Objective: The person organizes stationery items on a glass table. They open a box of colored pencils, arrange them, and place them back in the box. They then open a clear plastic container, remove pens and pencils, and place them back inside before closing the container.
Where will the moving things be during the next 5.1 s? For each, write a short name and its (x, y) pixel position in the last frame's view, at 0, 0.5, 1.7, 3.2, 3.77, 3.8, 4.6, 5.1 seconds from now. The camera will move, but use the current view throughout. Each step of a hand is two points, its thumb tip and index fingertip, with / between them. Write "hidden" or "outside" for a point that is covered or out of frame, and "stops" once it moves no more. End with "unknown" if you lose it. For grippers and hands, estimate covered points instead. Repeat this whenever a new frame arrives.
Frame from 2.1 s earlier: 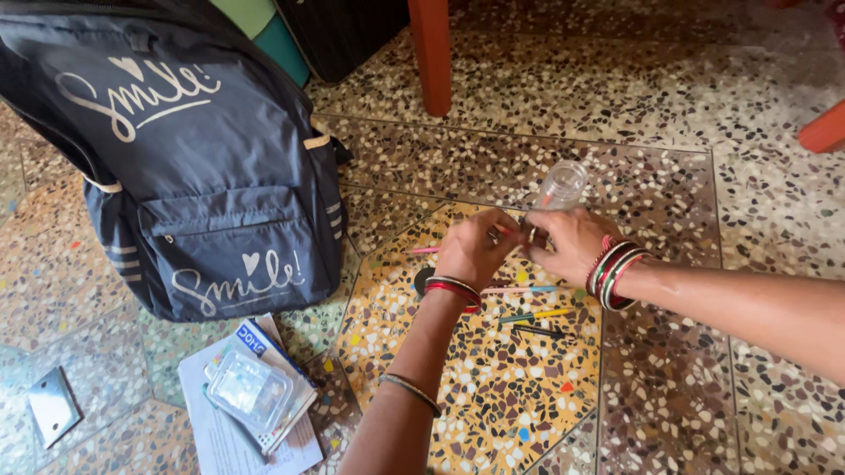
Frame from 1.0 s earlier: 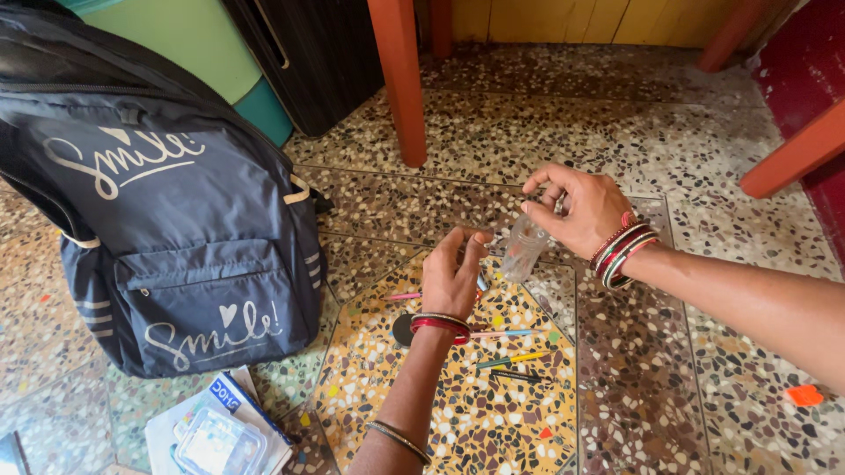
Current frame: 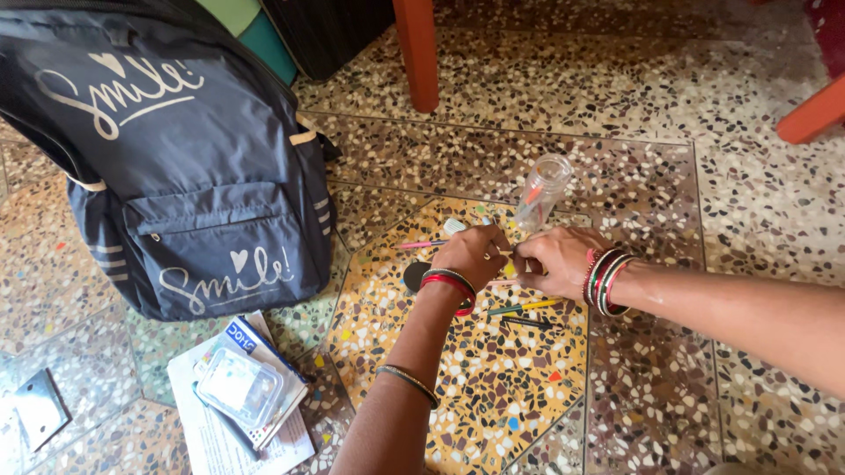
pink and blue pencil: (506, 281) (504, 282) (519, 141) (567, 143) (547, 194) stops
yellow and green pen: (524, 306) (524, 306) (524, 306) (524, 306) (524, 306) (524, 306) (534, 306) (524, 279)
left hand: (504, 260)/(503, 247) (492, 275)/(494, 274) (522, 148)/(511, 147) (551, 143)/(548, 136) (532, 197)/(530, 193) (531, 201)/(529, 198) (520, 338)/(522, 304) (504, 284)/(503, 270)
right hand: (523, 279)/(533, 272) (522, 285)/(528, 279) (516, 185)/(531, 172) (569, 148)/(568, 139) (552, 206)/(549, 191) (550, 210)/(548, 196) (543, 336)/(533, 302) (545, 291)/(548, 274)

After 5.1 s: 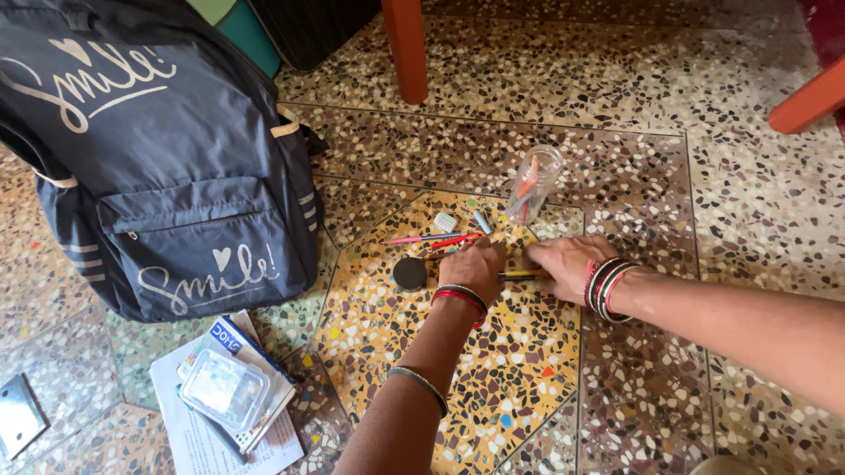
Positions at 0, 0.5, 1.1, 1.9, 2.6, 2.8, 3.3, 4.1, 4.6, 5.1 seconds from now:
yellow and green pen: (518, 273) (518, 265) (522, 139) (539, 171) (528, 208) stops
black pen: (520, 280) (520, 280) (520, 280) (520, 280) (520, 280) (520, 280) (527, 257) (549, 148) outside outside
left hand: (498, 278)/(496, 264) (502, 264)/(503, 259) (520, 142)/(518, 127) (544, 114)/(549, 102) (523, 195)/(509, 177) (524, 210)/(510, 207) (512, 277)/(507, 261) (514, 175)/(505, 169) (554, 92)/(549, 98) (564, 122)/(560, 120)
right hand: (539, 285)/(542, 267) (539, 273)/(536, 259) (538, 167)/(543, 156) (557, 145)/(558, 127) (540, 202)/(537, 189) (531, 225)/(534, 215) (519, 280)/(520, 269) (524, 190)/(530, 185) (561, 172)/(562, 116) (577, 184)/(563, 138)

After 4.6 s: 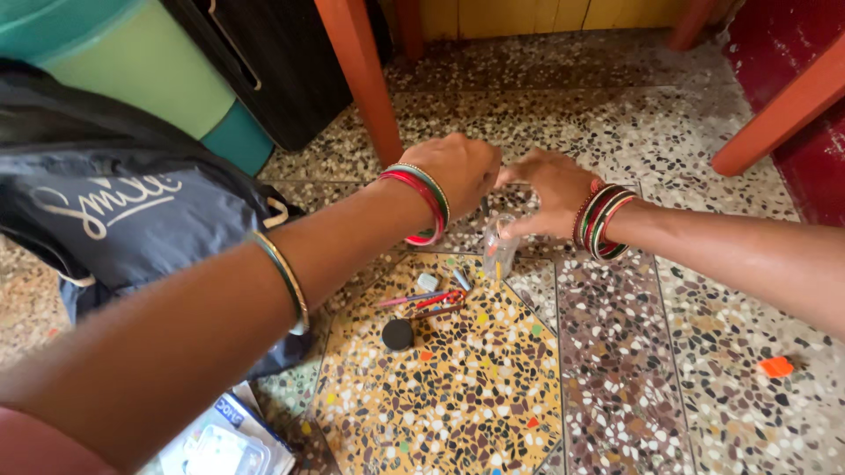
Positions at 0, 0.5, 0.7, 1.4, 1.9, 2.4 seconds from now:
left hand: (487, 176)/(484, 179) (499, 199)/(496, 196) (497, 188)/(498, 185) (467, 228)/(474, 220) (419, 294)/(419, 290) (405, 305)/(411, 295)
right hand: (507, 237)/(503, 187) (526, 244)/(510, 203) (524, 240)/(512, 204) (492, 238)/(480, 188) (433, 295)/(442, 279) (443, 300)/(442, 292)

